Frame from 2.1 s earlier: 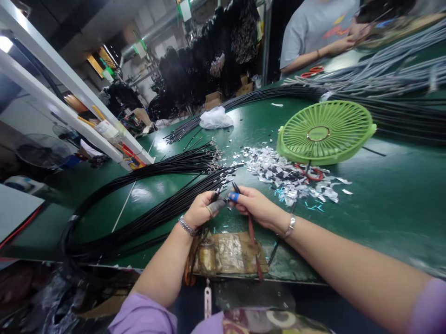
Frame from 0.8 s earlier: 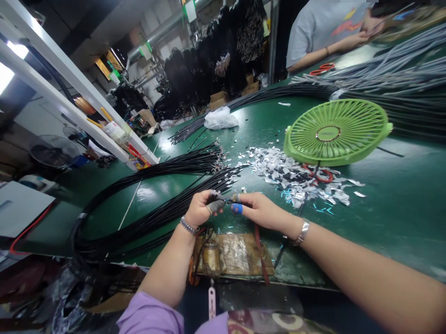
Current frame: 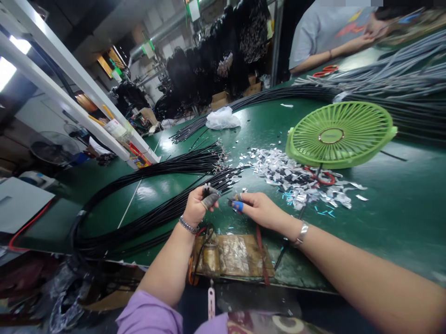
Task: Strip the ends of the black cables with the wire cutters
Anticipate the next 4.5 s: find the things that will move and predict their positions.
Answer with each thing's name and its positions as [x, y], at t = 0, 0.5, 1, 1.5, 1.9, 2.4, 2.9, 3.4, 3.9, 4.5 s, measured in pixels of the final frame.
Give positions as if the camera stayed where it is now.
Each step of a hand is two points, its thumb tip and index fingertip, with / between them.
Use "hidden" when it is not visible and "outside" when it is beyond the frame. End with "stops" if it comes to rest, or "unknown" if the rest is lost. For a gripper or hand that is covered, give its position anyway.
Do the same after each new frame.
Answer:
wire cutters with red strap: [241, 199] [239, 201] [238, 202] [239, 203] [239, 203] [239, 202] [242, 202] [247, 194] [245, 198] [251, 192]
small bunch of black cables: [207, 193] [218, 201] [218, 202] [219, 203] [217, 201] [219, 201] [219, 199] [226, 202] [219, 198] [217, 194]
left hand: [221, 194]/[218, 196] [234, 211]/[229, 212] [233, 213]/[228, 212] [233, 211]/[229, 213] [231, 208]/[228, 210] [232, 209]/[227, 211] [230, 204]/[225, 205] [223, 210]/[230, 202] [234, 198]/[228, 205] [232, 194]/[226, 201]
right hand: [230, 203]/[241, 213] [227, 203]/[233, 209] [226, 203]/[229, 214] [226, 205]/[227, 217] [230, 206]/[231, 214] [226, 200]/[229, 214] [242, 206]/[240, 210] [232, 201]/[239, 202] [238, 201]/[245, 206] [238, 193]/[244, 199]

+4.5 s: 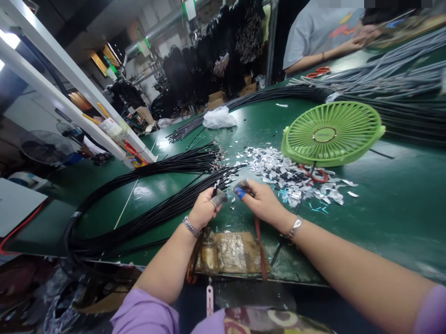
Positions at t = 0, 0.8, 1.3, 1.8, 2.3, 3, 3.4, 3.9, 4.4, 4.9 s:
wire cutters with red strap: [247, 190] [244, 198] [244, 193] [241, 194] [247, 192] [237, 202] [237, 200] [260, 177] [244, 194] [243, 193]
left hand: [229, 193]/[223, 199] [232, 207]/[225, 210] [233, 201]/[222, 206] [230, 198]/[221, 202] [228, 195]/[222, 202] [233, 206]/[222, 208] [233, 203]/[221, 207] [225, 197]/[219, 202] [229, 205]/[222, 207] [227, 202]/[221, 206]
right hand: [235, 191]/[241, 197] [231, 208]/[237, 212] [231, 197]/[238, 200] [226, 194]/[233, 203] [234, 194]/[238, 200] [232, 208]/[236, 208] [230, 206]/[239, 204] [239, 185]/[245, 182] [227, 202]/[235, 205] [227, 197]/[232, 201]

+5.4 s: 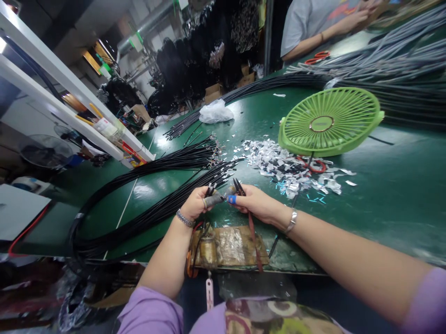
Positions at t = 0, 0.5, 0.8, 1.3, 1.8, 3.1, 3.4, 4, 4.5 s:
left hand: [223, 197]/[219, 200] [223, 197]/[219, 200] [222, 197]/[218, 200] [226, 202]/[220, 204] [226, 201]/[222, 203] [220, 201]/[214, 202] [219, 197]/[215, 200] [221, 200]/[218, 201] [221, 200]/[226, 191]
right hand: [223, 201]/[231, 198] [222, 200]/[230, 197] [222, 202]/[229, 198] [226, 203]/[231, 200] [225, 199]/[228, 191] [223, 201]/[224, 195] [230, 195]/[226, 194] [225, 198]/[226, 198] [228, 200]/[224, 188]

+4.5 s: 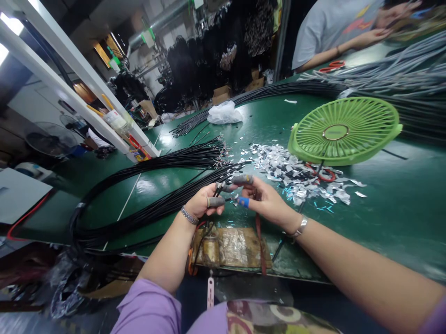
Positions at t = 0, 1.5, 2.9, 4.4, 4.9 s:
wire cutters with red strap: [251, 190] [248, 195] [232, 302] [239, 307] [259, 239]
small bunch of black cables: [217, 192] [220, 196] [185, 323] [195, 330] [160, 297]
left hand: [228, 200]/[232, 192] [230, 205]/[226, 206] [205, 329]/[205, 314] outside/[215, 328] [168, 293]/[178, 280]
right hand: [235, 200]/[231, 188] [233, 205]/[238, 205] [213, 287]/[224, 306] [221, 281]/[230, 311] [250, 250]/[242, 244]

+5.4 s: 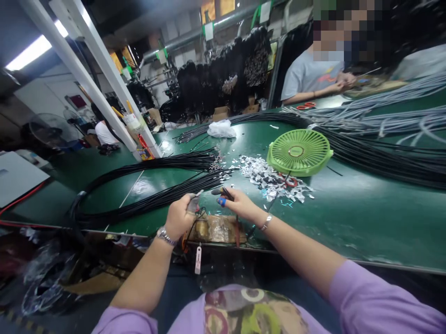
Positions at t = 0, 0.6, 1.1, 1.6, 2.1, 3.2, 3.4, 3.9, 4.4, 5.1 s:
small bunch of black cables: [191, 199] [209, 194] [204, 193] [209, 196] stops
left hand: [197, 201]/[199, 203] [222, 194]/[218, 202] [214, 192]/[211, 195] [212, 195]/[213, 196] [215, 192]/[212, 195] [221, 197]/[215, 204] [220, 199]/[216, 202] [218, 200]/[214, 205] [219, 196]/[214, 200] [217, 196]/[213, 199]
right hand: [217, 201]/[213, 197] [220, 192]/[225, 198] [219, 197]/[221, 205] [219, 194]/[224, 205] [219, 194]/[225, 206] [218, 197]/[224, 202] [219, 196]/[225, 201] [225, 199]/[228, 200] [218, 195]/[222, 198] [219, 196]/[219, 195]

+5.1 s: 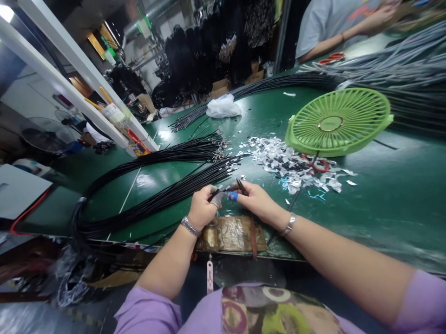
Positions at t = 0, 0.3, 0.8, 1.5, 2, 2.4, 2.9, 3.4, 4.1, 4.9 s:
wire cutters with red strap: [242, 188] [243, 188] [243, 187] [243, 188] [243, 189] [240, 195] [239, 200] [245, 185] [250, 181] [247, 184]
small bunch of black cables: [213, 195] [215, 196] [215, 194] [217, 197] [218, 198] [218, 201] [220, 207] [212, 194] stops
left hand: [224, 194]/[220, 198] [224, 196]/[222, 200] [231, 195]/[222, 200] [233, 200]/[223, 202] [233, 203]/[223, 205] [231, 206]/[223, 209] [236, 215]/[226, 215] [231, 197]/[221, 200] stops
right hand: [226, 195]/[226, 193] [226, 193]/[231, 195] [228, 196]/[233, 194] [231, 201]/[234, 199] [230, 202]/[234, 202] [232, 207]/[236, 206] [232, 211]/[239, 214] [228, 192]/[232, 192] [232, 185]/[236, 188] [231, 191]/[234, 188]

